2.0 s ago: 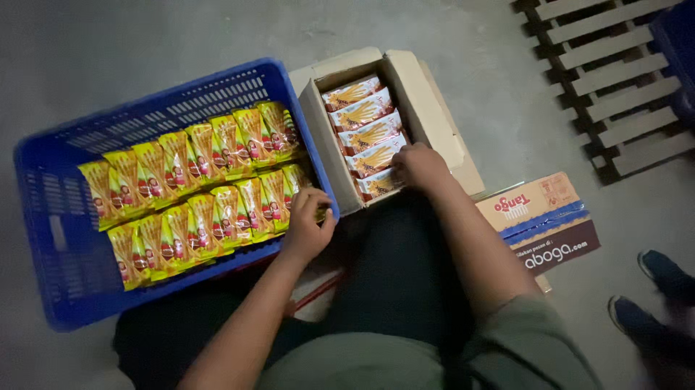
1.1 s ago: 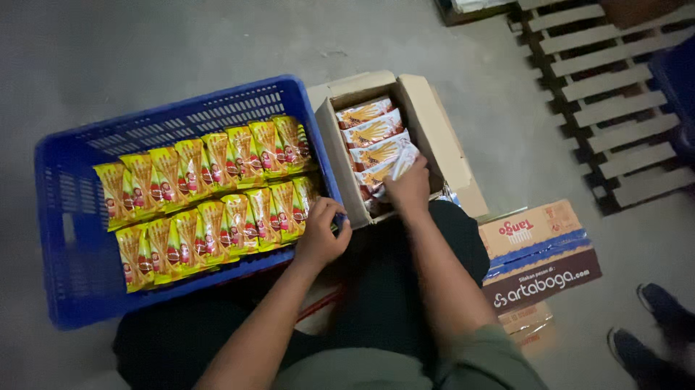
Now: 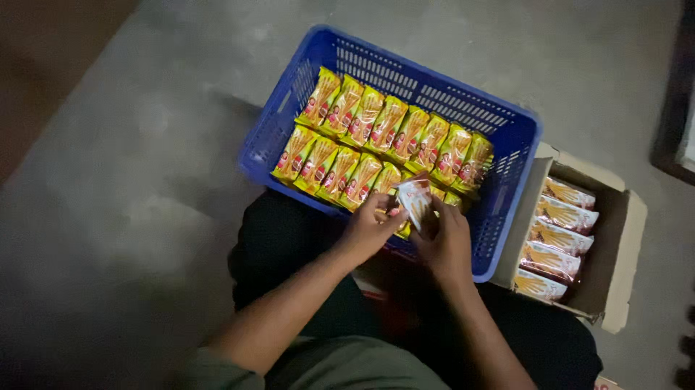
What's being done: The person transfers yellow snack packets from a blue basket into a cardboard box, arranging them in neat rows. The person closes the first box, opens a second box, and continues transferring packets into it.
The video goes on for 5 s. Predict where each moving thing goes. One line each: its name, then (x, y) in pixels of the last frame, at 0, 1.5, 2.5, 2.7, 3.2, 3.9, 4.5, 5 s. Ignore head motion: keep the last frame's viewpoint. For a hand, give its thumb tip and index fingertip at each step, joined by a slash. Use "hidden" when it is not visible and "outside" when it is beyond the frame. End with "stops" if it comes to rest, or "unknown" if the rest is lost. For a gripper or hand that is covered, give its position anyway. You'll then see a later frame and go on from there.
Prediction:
white and brown snack packet: (415, 204) (302, 157) (294, 152) (294, 153) (297, 147) stops
left hand: (405, 213)/(394, 201) (308, 138)/(319, 132) (309, 152)/(310, 143) (310, 147)/(313, 146) (309, 146)/(311, 136) (392, 211)/(395, 206) (409, 204)/(405, 205) (408, 206)/(404, 205)
right hand: (413, 235)/(432, 198) (496, 230)/(524, 214) (499, 232)/(524, 217) (501, 233)/(525, 219) (500, 231)/(522, 218) (499, 228)/(517, 215) (570, 275)/(571, 254) (564, 284)/(570, 265)

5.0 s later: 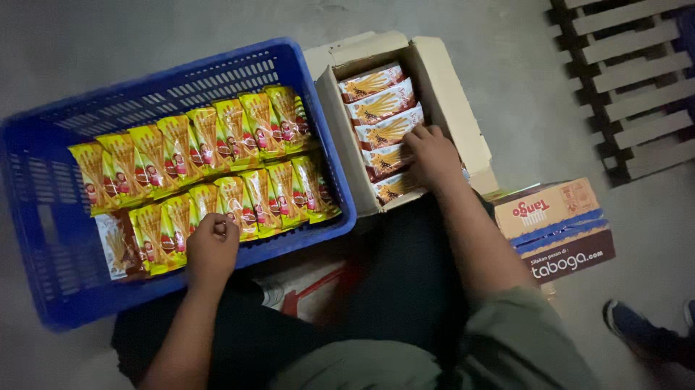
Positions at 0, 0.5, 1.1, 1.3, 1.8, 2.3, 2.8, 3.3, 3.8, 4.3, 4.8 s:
white and brown snack packet: (391, 160) (375, 161) (293, 251) (276, 255) (127, 245) (141, 237) (156, 222) (160, 222) (139, 231) (144, 238) (144, 238)
left hand: (230, 225)/(230, 225) (230, 227)/(231, 226) (284, 279)/(274, 240) (271, 277)/(259, 248) (142, 272)/(117, 271) (162, 256)/(132, 257) (134, 241)/(141, 236) (151, 248)/(150, 246) (138, 250)/(130, 251) (209, 244)/(210, 247) (221, 236)/(218, 236)
right hand: (418, 164)/(410, 145) (397, 194)/(405, 165) (330, 266)/(304, 235) (312, 265)/(274, 232) (333, 186)/(344, 151) (329, 184)/(338, 157) (335, 181)/(340, 154) (337, 180)/(343, 154) (333, 181)/(339, 155) (340, 182)/(348, 159) (325, 182)/(327, 160)

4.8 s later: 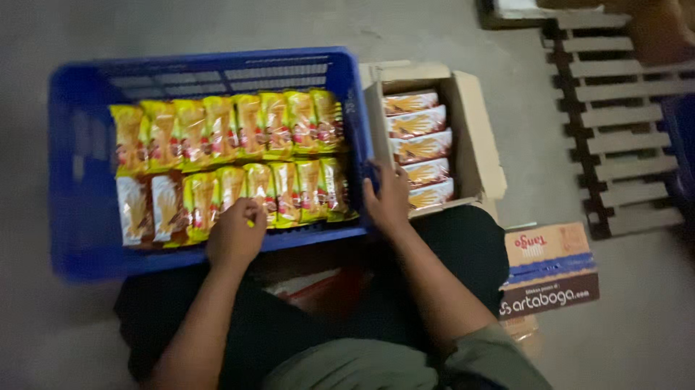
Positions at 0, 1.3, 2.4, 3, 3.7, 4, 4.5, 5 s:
white and brown snack packet: (420, 147) (420, 147) (349, 214) (284, 234) (190, 199) (199, 195) stops
left hand: (260, 212)/(256, 212) (263, 205)/(261, 208) (310, 246)/(305, 207) (268, 259)/(258, 229) (203, 215)/(169, 214) (221, 211)/(180, 207) (202, 213)/(179, 195) (193, 217)/(190, 187)
right hand: (366, 180)/(371, 160) (435, 149)/(435, 128) (382, 243)/(381, 215) (321, 245)/(300, 217) (356, 196)/(356, 183) stops

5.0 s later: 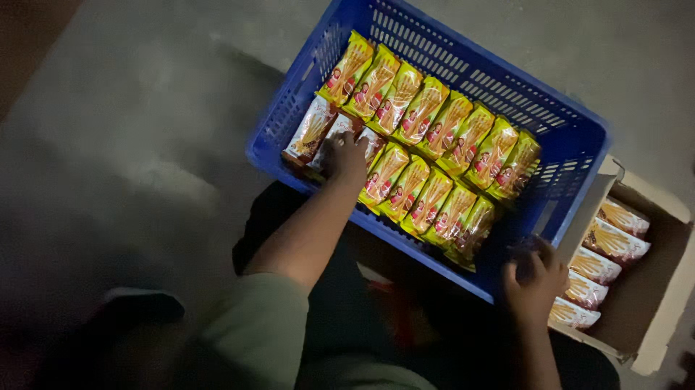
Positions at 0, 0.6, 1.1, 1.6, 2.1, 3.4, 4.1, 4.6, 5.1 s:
white and brown snack packet: (616, 242) (616, 242) (616, 242) (616, 242) (615, 241) (617, 271) (458, 273) (405, 193) (387, 165)
left hand: (348, 168)/(363, 141) (371, 160)/(368, 138) (431, 233)/(423, 227) (438, 235)/(428, 227) (443, 232)/(431, 237) (438, 223)/(422, 221) (432, 288)/(456, 256) (385, 217)/(381, 191) (382, 192)/(367, 168)
right hand: (513, 264)/(518, 250) (510, 266)/(520, 255) (508, 266)/(514, 254) (568, 277)/(578, 265) (651, 279)/(667, 258) (621, 317)/(650, 310) (484, 314)/(499, 283) (504, 271)/(527, 245) (497, 270)/(502, 251)

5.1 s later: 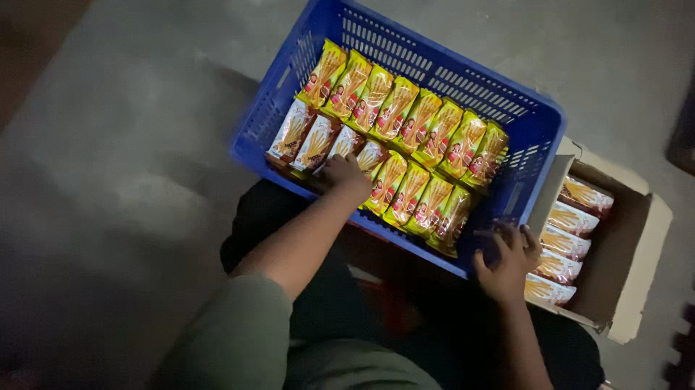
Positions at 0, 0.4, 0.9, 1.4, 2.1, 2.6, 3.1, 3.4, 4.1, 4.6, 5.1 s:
white and brown snack packet: (586, 196) (586, 196) (586, 196) (586, 196) (586, 196) (586, 196) (586, 196) (586, 196) (578, 188) (590, 193) (595, 234)
left hand: (363, 186)/(348, 165) (366, 198)/(352, 180) (352, 159)/(347, 167) (361, 172)/(356, 148) (364, 171)/(370, 150) (416, 223)/(413, 221) (431, 228)/(421, 223) (433, 226)/(419, 229) (415, 217)/(408, 223) (426, 216)/(414, 224) (434, 221)/(422, 222)
right hand: (476, 253)/(480, 235) (478, 256)/(482, 239) (477, 255)/(478, 239) (478, 254)/(479, 238) (476, 254)/(476, 239) (476, 254)/(475, 239) (485, 251)/(488, 242) (575, 244)/(578, 234) (585, 214)/(597, 196) (615, 210)/(611, 204) (597, 266)/(614, 259)

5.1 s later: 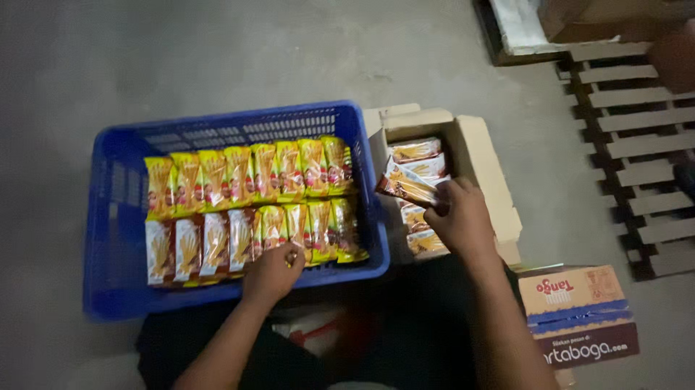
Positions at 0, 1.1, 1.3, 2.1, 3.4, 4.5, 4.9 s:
white and brown snack packet: (410, 187) (272, 258) (248, 237) (264, 228) (265, 236) (275, 235) (275, 235)
left hand: (301, 256)/(298, 261) (260, 284)/(249, 266) (252, 256)/(236, 251) (280, 242)/(255, 240) (267, 257)/(262, 223) (302, 274)/(300, 269) (302, 271)/(302, 268)
right hand: (429, 209)/(437, 195) (325, 266)/(321, 235) (356, 236)/(362, 206) (362, 235)/(372, 223) (361, 233)/(368, 224) (402, 226)/(399, 211) (443, 233)/(441, 229)

